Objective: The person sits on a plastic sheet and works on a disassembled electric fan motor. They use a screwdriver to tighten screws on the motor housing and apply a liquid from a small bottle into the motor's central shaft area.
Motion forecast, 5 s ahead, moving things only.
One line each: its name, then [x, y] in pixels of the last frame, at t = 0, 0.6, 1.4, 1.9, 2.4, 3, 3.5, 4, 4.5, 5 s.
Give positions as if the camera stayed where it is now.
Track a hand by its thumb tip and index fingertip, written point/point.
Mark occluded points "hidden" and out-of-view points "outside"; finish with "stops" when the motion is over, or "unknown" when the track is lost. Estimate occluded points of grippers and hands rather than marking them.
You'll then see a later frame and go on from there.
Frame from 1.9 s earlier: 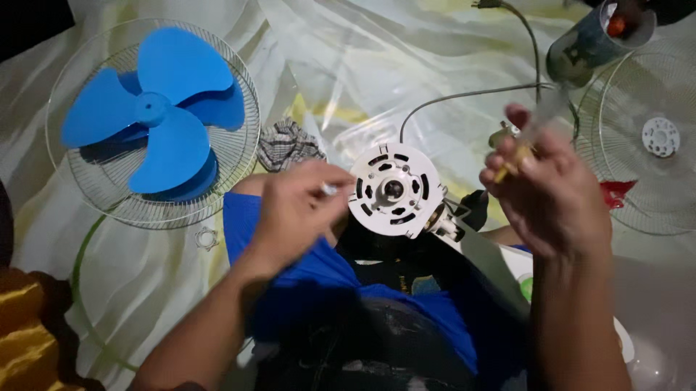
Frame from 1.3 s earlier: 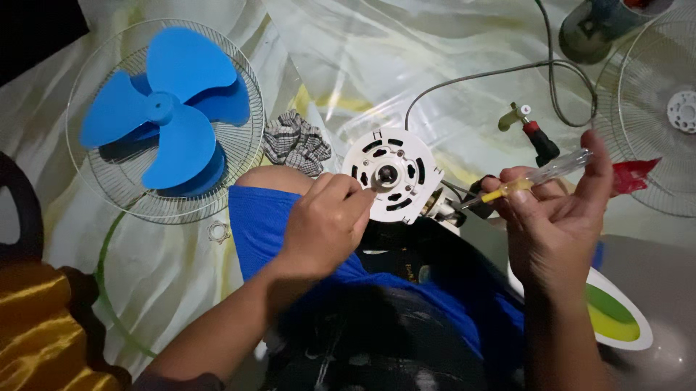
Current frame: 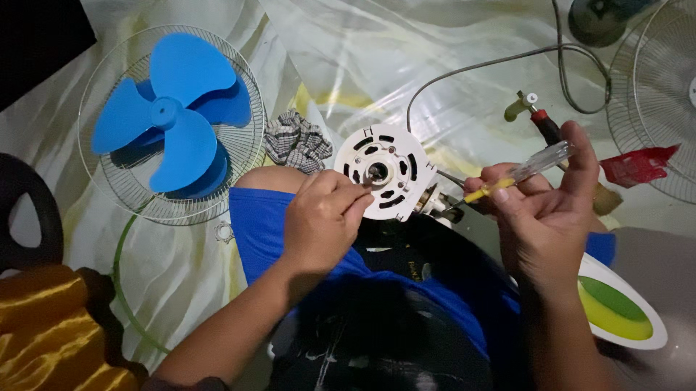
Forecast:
clear-handled screwdriver with yellow neck: [513, 178] [501, 180] [421, 198] [387, 209] [376, 205] [350, 201] [365, 198] stops
small metal screw: [370, 187] [369, 190] [372, 196] [372, 201] hidden hidden hidden hidden hidden hidden
left hand: [369, 196]/[366, 190] [368, 200]/[366, 185] [368, 203]/[365, 188] [371, 210]/[368, 190] [359, 209]/[365, 189] [358, 206]/[339, 184] [363, 207]/[349, 191] [355, 207]/[345, 192] [358, 211]/[344, 198] [362, 213]/[351, 207]
right hand: [500, 190]/[568, 135] [488, 189]/[559, 125] [419, 209]/[462, 183] [386, 219]/[407, 200] [383, 216]/[369, 181] [386, 221]/[398, 158] [383, 233]/[428, 132] [383, 233]/[431, 131] [388, 232]/[431, 142] [387, 231]/[431, 143]

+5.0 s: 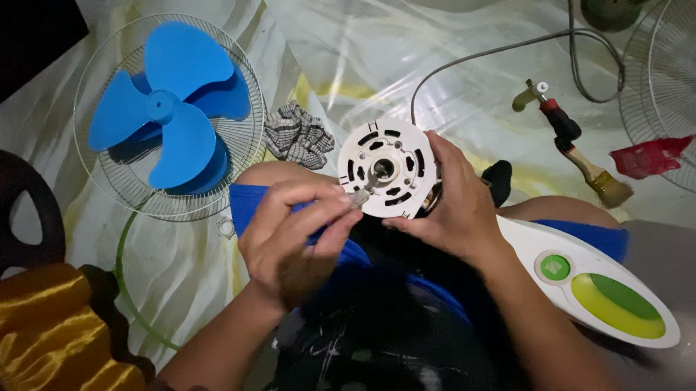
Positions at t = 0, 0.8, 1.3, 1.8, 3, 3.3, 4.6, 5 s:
left hand: [361, 210]/[349, 206] [364, 212]/[358, 200] [367, 216]/[351, 199] [373, 218]/[362, 203] [361, 231]/[356, 213] [368, 229]/[354, 212] [365, 232]/[364, 213] [358, 221]/[359, 205]

